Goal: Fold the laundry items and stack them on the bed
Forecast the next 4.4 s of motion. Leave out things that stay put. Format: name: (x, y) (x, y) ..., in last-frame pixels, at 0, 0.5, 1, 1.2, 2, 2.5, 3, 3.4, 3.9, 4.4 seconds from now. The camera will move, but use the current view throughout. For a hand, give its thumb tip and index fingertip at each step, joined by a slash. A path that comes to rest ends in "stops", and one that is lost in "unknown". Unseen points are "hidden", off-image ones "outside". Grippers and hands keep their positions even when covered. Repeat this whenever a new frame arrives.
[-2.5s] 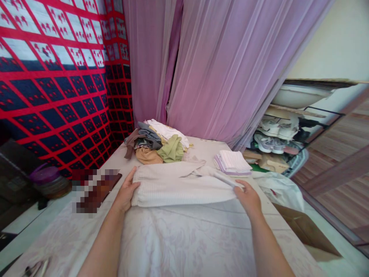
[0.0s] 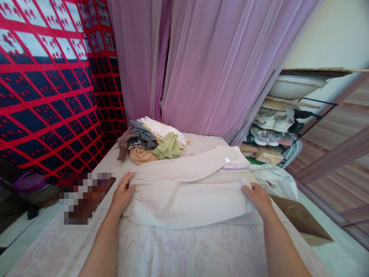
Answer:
light green garment: (168, 146) (168, 146) (165, 145) (164, 149) (162, 123) stops
left hand: (134, 184)/(135, 174) (135, 183)/(136, 175) (134, 182)/(135, 176) (134, 183)/(136, 176) (135, 183)/(136, 176) (135, 183)/(136, 176) (135, 183)/(135, 176) (135, 183)/(135, 176) (135, 184)/(136, 177) (145, 219)/(147, 212)
right hand: (243, 186)/(245, 187) (214, 177)/(211, 173) (162, 149)/(160, 150) (165, 133)/(163, 135) (185, 146)/(181, 146) (232, 154)/(238, 153) (230, 147)/(232, 142) (214, 174)/(211, 174) (247, 201)/(251, 195) (254, 203)/(251, 197)

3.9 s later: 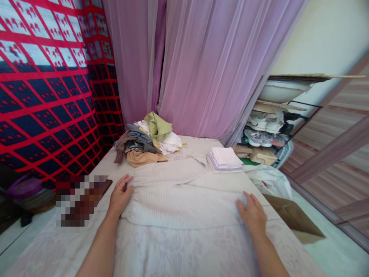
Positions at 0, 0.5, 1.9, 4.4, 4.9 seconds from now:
white striped pants: (176, 195) (180, 197) (172, 189) (189, 189) (193, 184)
left hand: (132, 185)/(133, 178) (141, 218)/(144, 212) (129, 185)/(130, 187) unknown
right hand: (240, 200)/(244, 194) (247, 201)/(244, 196) (202, 161)/(200, 164) (253, 174)/(248, 175) (262, 177)/(256, 169)

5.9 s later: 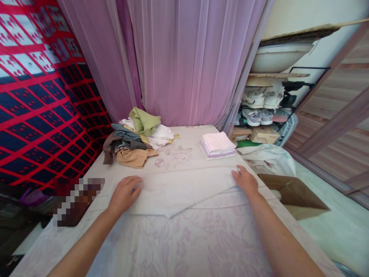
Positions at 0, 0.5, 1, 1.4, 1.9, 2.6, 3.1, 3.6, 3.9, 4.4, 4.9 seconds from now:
left hand: (140, 187)/(142, 183) (165, 214)/(168, 204) (164, 204)/(165, 209) (165, 205)/(165, 207) (164, 203)/(166, 205) (119, 193)/(116, 187) (118, 192)/(115, 194) (116, 189)/(113, 190) (115, 188)/(111, 183) (181, 211)/(183, 201) (182, 214)/(184, 195)
right hand: (233, 171)/(236, 167) (233, 172)/(238, 167) (237, 175)/(239, 170) (183, 218)/(179, 222) (168, 216)/(168, 221) (170, 220)/(171, 229) (170, 219)/(172, 229) (170, 219)/(172, 227) (170, 220)/(167, 225) (243, 182)/(242, 178) (238, 175)/(237, 174)

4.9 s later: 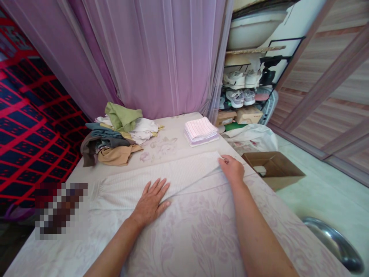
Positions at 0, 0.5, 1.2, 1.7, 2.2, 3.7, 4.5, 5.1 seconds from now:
white striped pants: (161, 176) (161, 174) (158, 178) (163, 182) (164, 182) (166, 184) (168, 180) (164, 180)
left hand: (168, 202)/(170, 185) (169, 203)/(171, 186) (175, 191)/(178, 179) (159, 168)/(161, 164) (158, 167)/(159, 167) (156, 171)/(160, 171) (156, 170)/(160, 168) (157, 165)/(157, 167)
right hand: (219, 158)/(220, 156) (220, 158)/(220, 155) (199, 162)/(199, 154) (196, 168)/(197, 159) (190, 157)/(187, 153) (214, 154)/(213, 154) (216, 154)/(218, 158) (215, 150)/(217, 153)

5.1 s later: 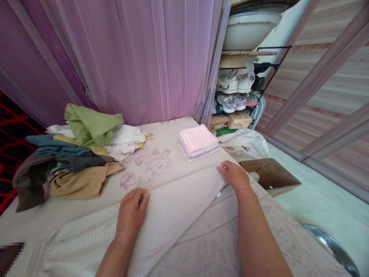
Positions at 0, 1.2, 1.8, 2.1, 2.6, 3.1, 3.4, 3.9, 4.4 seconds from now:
white striped pants: (156, 217) (159, 224) (158, 220) (151, 223) (135, 228) (148, 219) (144, 225) (146, 222) (143, 223)
left hand: (146, 195)/(146, 197) (161, 203)/(162, 188) (154, 212)/(152, 193) (103, 235)/(105, 213) (101, 232)/(101, 211) (102, 230)/(102, 209) (95, 247)/(102, 234) (149, 269)/(149, 259) (144, 269)/(145, 262)
right hand: (218, 167)/(220, 170) (196, 170)/(197, 163) unknown

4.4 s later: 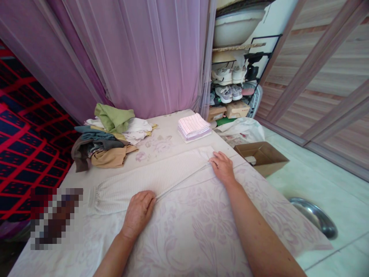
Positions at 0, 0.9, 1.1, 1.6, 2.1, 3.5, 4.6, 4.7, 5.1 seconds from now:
left hand: (154, 199)/(155, 198) (158, 181)/(152, 169) (159, 181)/(152, 169) (152, 185)/(154, 177) (152, 196)/(151, 182) (158, 204)/(152, 181) (153, 205)/(158, 202) (153, 203)/(156, 201) (151, 201)/(154, 203)
right hand: (212, 161)/(209, 162) (191, 157)/(192, 149) (192, 156)/(194, 148) (180, 171)/(177, 169) (164, 206)/(160, 200) (162, 188)/(158, 183) (166, 186)/(162, 179) (169, 187)/(163, 183) (168, 193)/(164, 193)

